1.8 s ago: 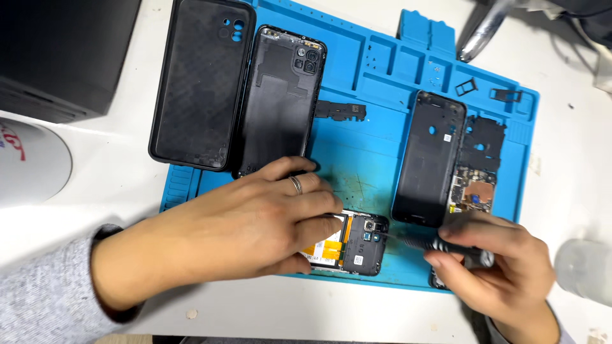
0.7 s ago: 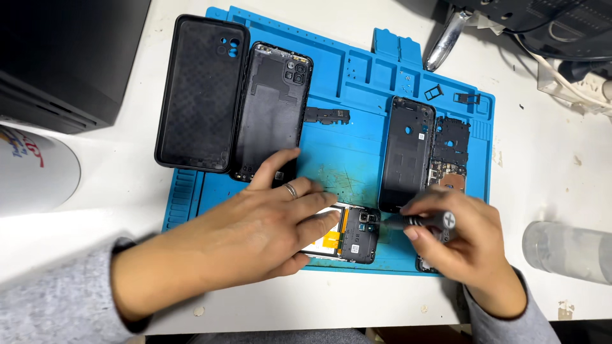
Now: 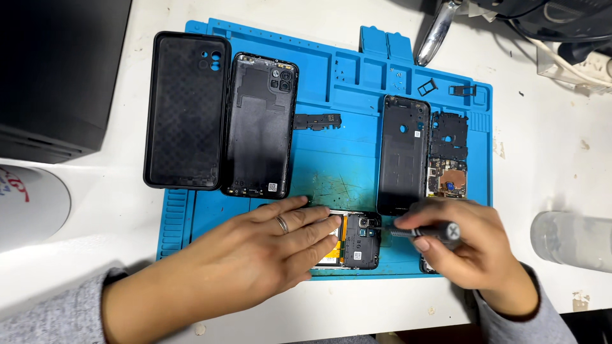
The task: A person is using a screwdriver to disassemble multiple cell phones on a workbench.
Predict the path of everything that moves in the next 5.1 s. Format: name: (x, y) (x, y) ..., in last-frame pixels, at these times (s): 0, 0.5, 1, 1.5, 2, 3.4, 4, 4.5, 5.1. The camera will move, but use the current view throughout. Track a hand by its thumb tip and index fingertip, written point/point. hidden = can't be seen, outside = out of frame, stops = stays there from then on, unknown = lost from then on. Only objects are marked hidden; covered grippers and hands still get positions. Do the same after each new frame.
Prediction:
right hand: (418, 241)/(409, 225) (422, 235)/(406, 225) (420, 236)/(407, 224) (418, 240)/(401, 232) (420, 248)/(399, 233) (402, 245)/(408, 232) (405, 233)/(408, 219) (399, 249)/(404, 231) (415, 244)/(390, 227)

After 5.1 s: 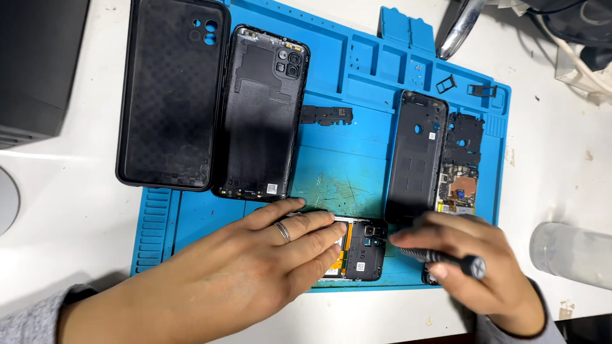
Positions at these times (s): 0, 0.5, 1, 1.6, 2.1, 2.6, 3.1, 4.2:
dark precision screwdriver: (431, 256) (480, 215) (445, 247) (439, 248) (435, 269) (454, 232) (425, 224) (422, 230)
right hand: (431, 268)/(401, 242) (483, 226)/(463, 210) (432, 258)/(432, 233) (427, 260)/(424, 236) (430, 283)/(405, 255) (450, 245)/(440, 221) (432, 237)/(408, 212) (419, 240)/(409, 217)

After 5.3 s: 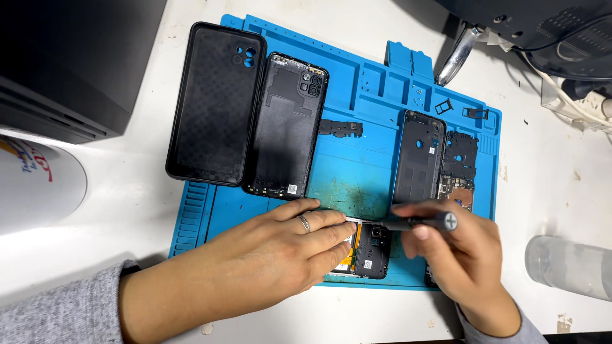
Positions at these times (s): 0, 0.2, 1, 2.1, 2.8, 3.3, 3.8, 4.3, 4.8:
right hand: (416, 232)/(406, 220) (402, 226)/(414, 215) (405, 237)/(401, 226) (400, 237)/(397, 228) (409, 236)/(400, 221) (397, 229)/(403, 223) (392, 220)/(409, 231) (404, 236)/(394, 221) (397, 222)/(394, 213)

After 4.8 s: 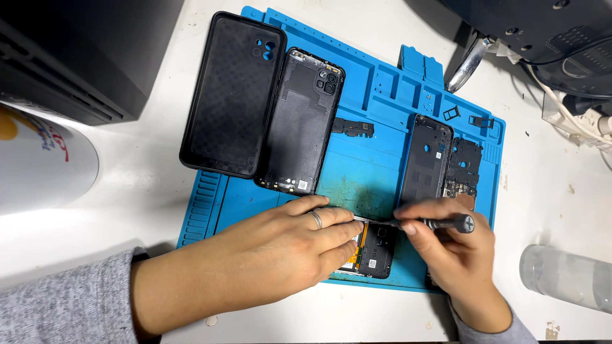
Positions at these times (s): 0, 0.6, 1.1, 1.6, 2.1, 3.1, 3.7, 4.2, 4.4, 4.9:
dark precision screwdriver: (425, 223) (424, 228) (424, 231) (423, 232) (424, 230) (422, 225) (423, 223) (416, 242) (422, 225) (424, 228)
right hand: (406, 223)/(403, 215) (406, 221)/(415, 233) (420, 233)/(408, 222) (411, 233)/(398, 226) (407, 223)/(411, 227) (396, 231)/(396, 214) (409, 221)/(407, 206) (400, 239)/(414, 229) (406, 211)/(429, 234) (415, 225)/(412, 226)

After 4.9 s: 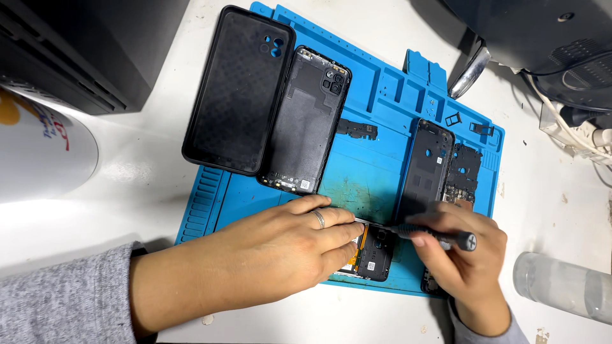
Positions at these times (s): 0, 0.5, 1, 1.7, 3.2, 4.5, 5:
dark precision screwdriver: (426, 233) (422, 229) (419, 233) (424, 236) (426, 238) (459, 222) (439, 227)
right hand: (417, 230)/(413, 230) (423, 237)/(403, 225) (405, 222)/(408, 230) (416, 223)/(433, 251) (412, 231)/(420, 239) (465, 225)/(449, 212) (441, 232)/(428, 228)

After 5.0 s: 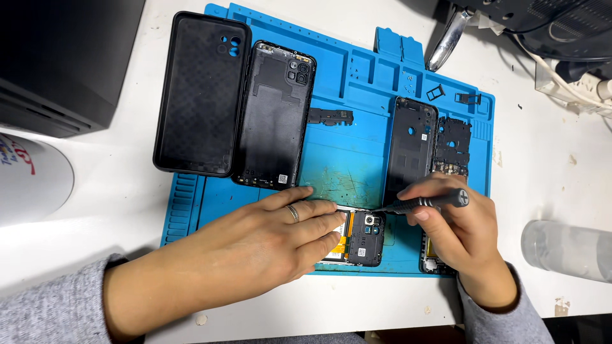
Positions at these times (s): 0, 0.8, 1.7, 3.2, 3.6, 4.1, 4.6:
dark precision screwdriver: (421, 204) (419, 204) (413, 208) (408, 206) (415, 209) (416, 206) (412, 210)
right hand: (422, 208)/(411, 206) (419, 211)/(417, 215) (401, 208)/(414, 203) (405, 212)/(394, 205) (388, 210)/(399, 206) (392, 205)/(398, 202) (396, 208)/(413, 202)

